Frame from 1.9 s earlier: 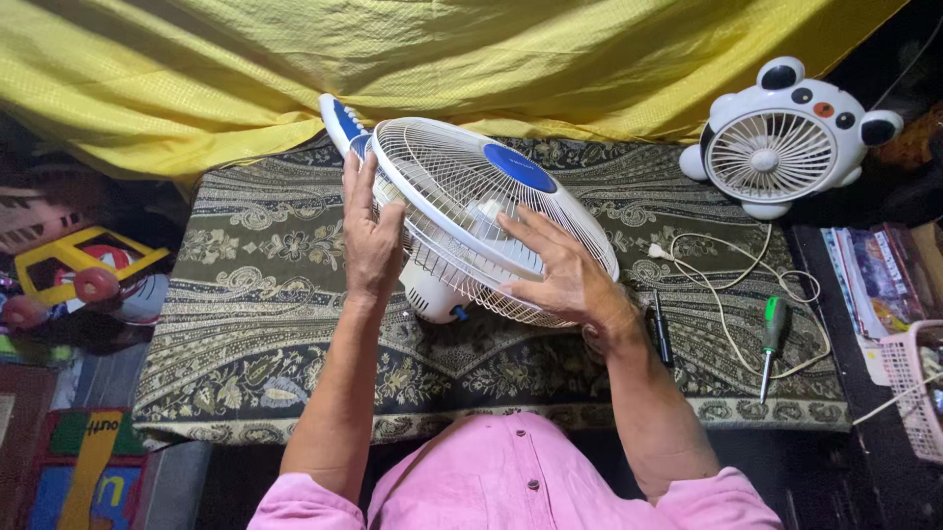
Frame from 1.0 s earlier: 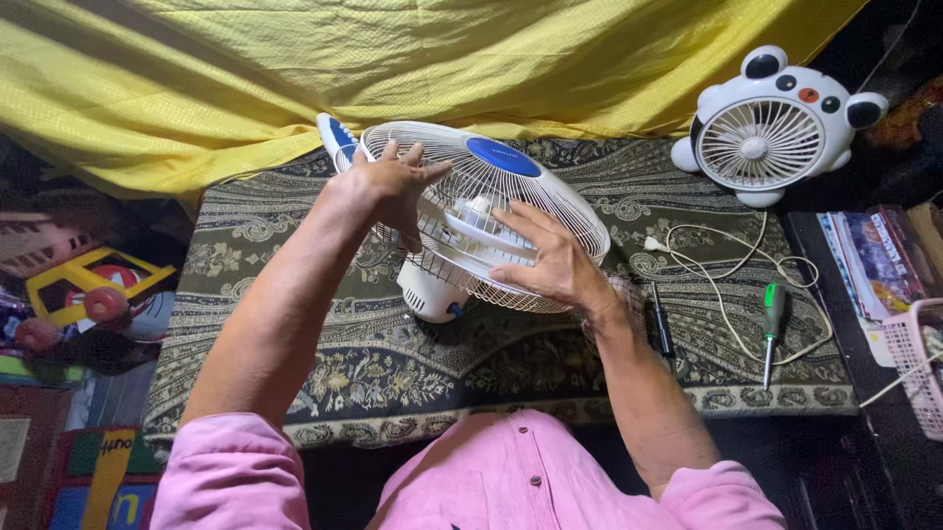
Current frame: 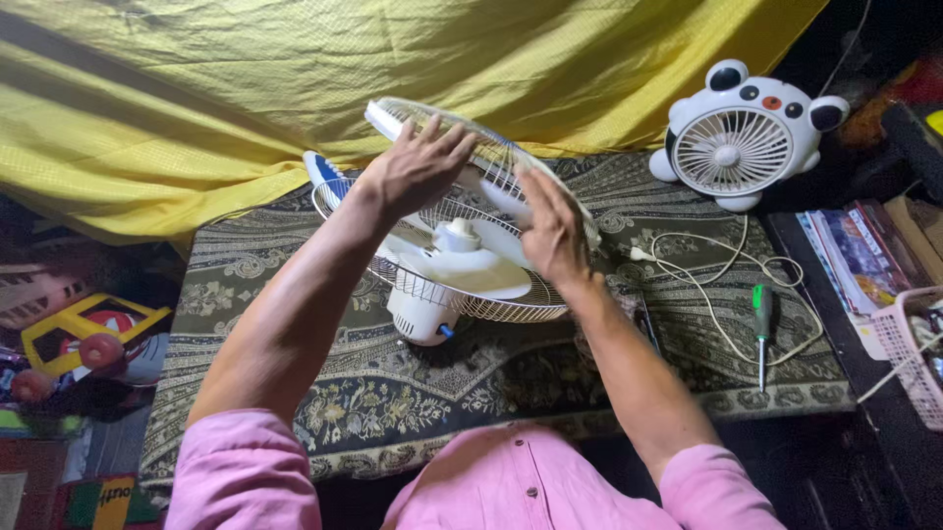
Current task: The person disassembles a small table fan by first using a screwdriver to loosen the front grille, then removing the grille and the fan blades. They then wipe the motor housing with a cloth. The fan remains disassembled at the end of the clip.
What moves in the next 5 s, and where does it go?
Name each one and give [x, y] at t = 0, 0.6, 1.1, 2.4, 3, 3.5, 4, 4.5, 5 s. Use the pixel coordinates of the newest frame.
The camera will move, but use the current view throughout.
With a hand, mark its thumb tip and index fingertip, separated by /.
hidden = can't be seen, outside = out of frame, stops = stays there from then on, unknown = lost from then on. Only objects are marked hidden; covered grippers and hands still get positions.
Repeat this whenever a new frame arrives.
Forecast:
front wire grille with blue center: [486, 165] [585, 140] [603, 159] [586, 200] [580, 204] [585, 219] [575, 233] stops
white three-blade fan propeller: [457, 247] [457, 247] [457, 247] [457, 247] [457, 247] [457, 247] [457, 247] [457, 247] [384, 260]
white blade spinner cap: [460, 228] [460, 228] [460, 228] [460, 228] [460, 228] [460, 228] [460, 228] [460, 228] [390, 247]
left hand: [447, 180]/[472, 133] [577, 133]/[561, 49] [576, 295]/[559, 296] [587, 295]/[601, 284] [579, 299]/[594, 283] [586, 316]/[585, 300] [542, 280]/[537, 283] [366, 247]/[370, 249] [330, 262]/[328, 262]
right hand: [540, 201]/[523, 163] [697, 168]/[712, 137] [693, 201]/[701, 187] [671, 235]/[687, 228] [705, 222]/[718, 217] [678, 239]/[748, 217] [576, 235]/[573, 224] [435, 243]/[431, 238] [390, 233]/[396, 248]

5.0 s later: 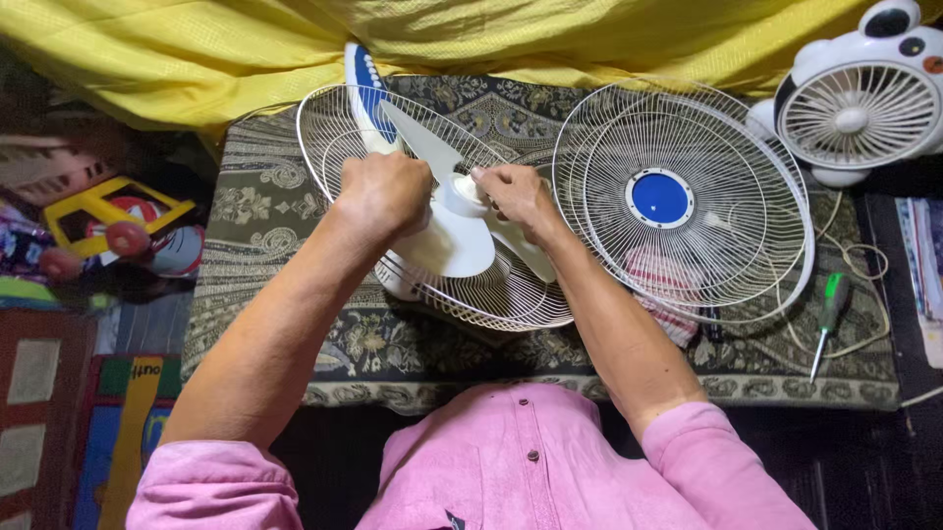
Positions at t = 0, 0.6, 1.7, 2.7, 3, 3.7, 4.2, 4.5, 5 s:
left hand: [413, 203]/[408, 202] [466, 259]/[419, 228] [448, 249]/[405, 225] [430, 246]/[407, 223] [430, 240]/[402, 230] [432, 228]/[414, 216] [430, 231]/[420, 207] [429, 227]/[422, 200] [414, 190]/[417, 192]
right hand: [476, 176]/[479, 192] [466, 182]/[474, 185] [464, 191]/[457, 175] [452, 173]/[472, 186] [459, 157]/[459, 173] [496, 142]/[483, 152] [496, 143]/[488, 153] [494, 150]/[483, 159] [479, 172]/[470, 165]

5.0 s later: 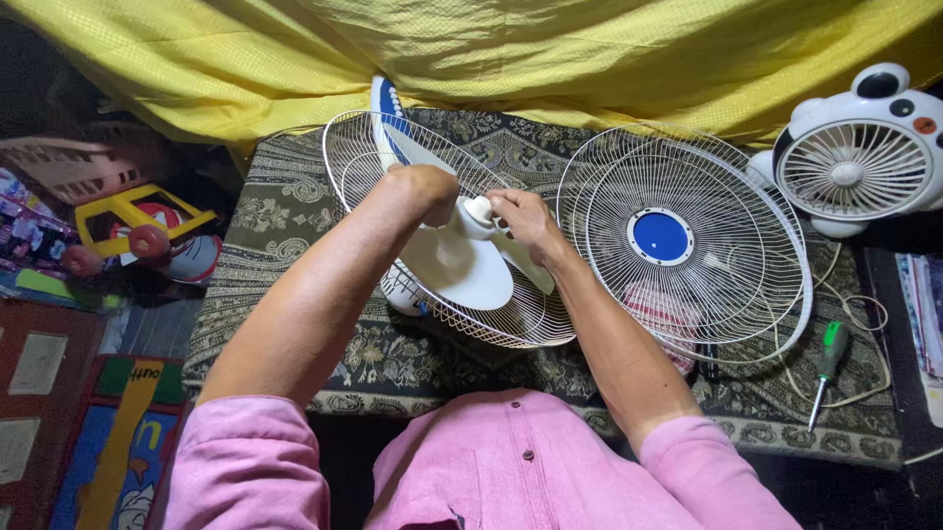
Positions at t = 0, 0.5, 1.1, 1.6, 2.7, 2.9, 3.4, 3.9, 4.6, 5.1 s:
left hand: [432, 216]/[435, 217] [427, 215]/[435, 207] [444, 216]/[445, 219] stops
right hand: [495, 203]/[486, 196] [487, 214]/[487, 187] [504, 195]/[495, 188] [485, 211]/[482, 184] [483, 206]/[486, 193] [500, 189]/[491, 185] [489, 205]/[490, 184] [484, 205]/[482, 185] [484, 206]/[486, 195] [490, 204]/[493, 176]

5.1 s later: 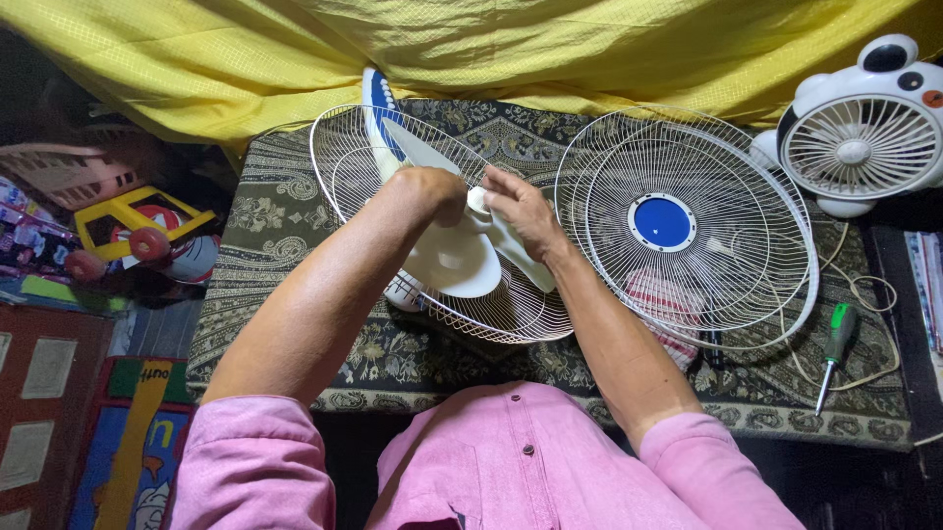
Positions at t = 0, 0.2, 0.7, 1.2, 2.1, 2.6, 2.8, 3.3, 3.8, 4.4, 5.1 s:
white blade spinner cap: [477, 199] [478, 200] [481, 201] [480, 197] [480, 201] [478, 200] [480, 200] [516, 195] [605, 230] stops
left hand: [443, 217]/[443, 216] [443, 219]/[443, 217] [443, 219]/[443, 218] [444, 220]/[443, 218] [444, 223]/[444, 221] [444, 224]/[443, 222] [444, 224]/[443, 223] [470, 216]/[470, 213] [594, 257]/[590, 254] [583, 250]/[585, 249] [429, 220]/[426, 209]
right hand: [488, 198]/[491, 169] [481, 205]/[485, 176] [502, 173]/[489, 177] [480, 198]/[483, 184] [481, 201]/[484, 181] [483, 198]/[483, 189] [479, 207]/[480, 181] [519, 199]/[525, 183] [607, 234]/[616, 219] [610, 245]/[616, 230] [500, 274]/[500, 248]

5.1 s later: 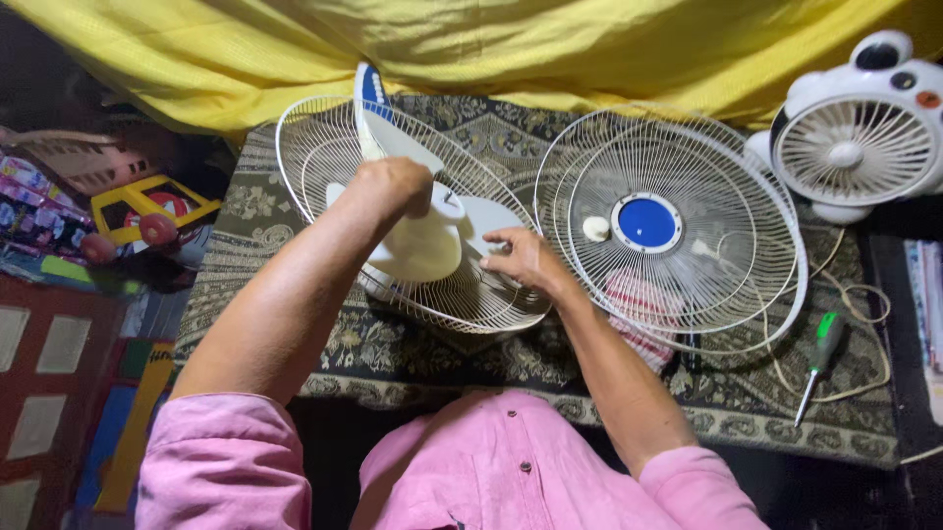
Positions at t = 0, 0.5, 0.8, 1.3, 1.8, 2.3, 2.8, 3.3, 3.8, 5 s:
white three-blade fan propeller: [442, 206] [441, 208] [442, 210] [441, 208] [438, 210] [439, 202] [443, 193] [454, 175] [521, 103] [683, 212]
left hand: [414, 211]/[412, 199] [416, 228]/[409, 219] [421, 227]/[416, 217] [424, 227]/[413, 219] [420, 224]/[406, 217] [445, 194]/[427, 192] [446, 197]/[426, 198] [446, 160]/[430, 152] [507, 90]/[494, 74] [628, 246]/[628, 240]
right hand: [486, 266]/[488, 240] [486, 259]/[483, 236] [496, 254]/[487, 237] [496, 250]/[488, 237] [482, 245]/[484, 241] [458, 189]/[458, 211] [452, 187]/[450, 191] [473, 180]/[470, 175] [530, 161]/[523, 147] [673, 240]/[672, 230]

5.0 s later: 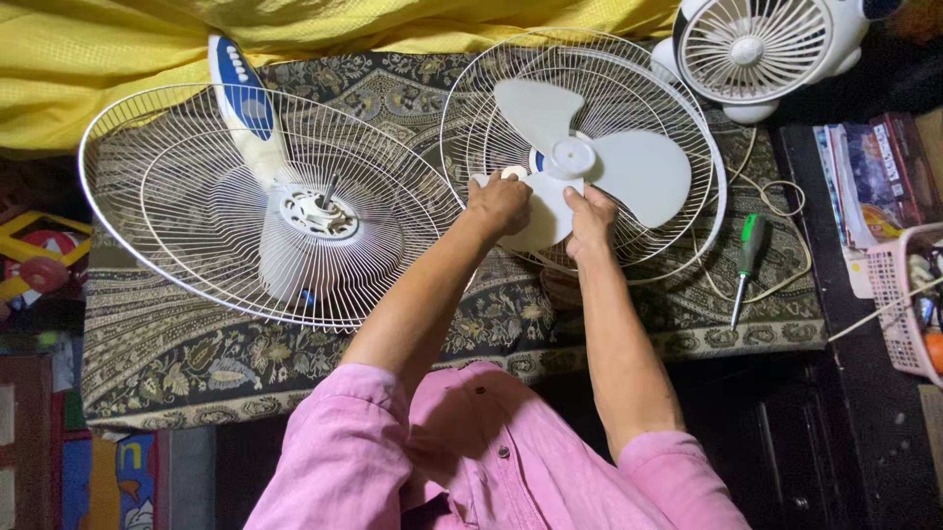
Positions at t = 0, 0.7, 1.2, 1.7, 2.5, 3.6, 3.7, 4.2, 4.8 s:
white and blue fan body with rear grille: [312, 213] [312, 213] [337, 224] stops
left hand: [521, 204]/[522, 197] [357, 185]/[354, 177] [172, 192]/[124, 144] [195, 199]/[164, 165] [156, 193]/[94, 151] [155, 188]/[130, 159] [152, 187]/[108, 150] [162, 196]/[123, 160] [130, 190]/[61, 165]
right hand: [566, 189]/[566, 178] [382, 194]/[380, 186] [308, 218]/[340, 176] [309, 226]/[339, 229] [322, 243]/[311, 219] [318, 232]/[306, 217] [324, 236]/[306, 216] [317, 242]/[299, 212] [324, 242]/[307, 225]

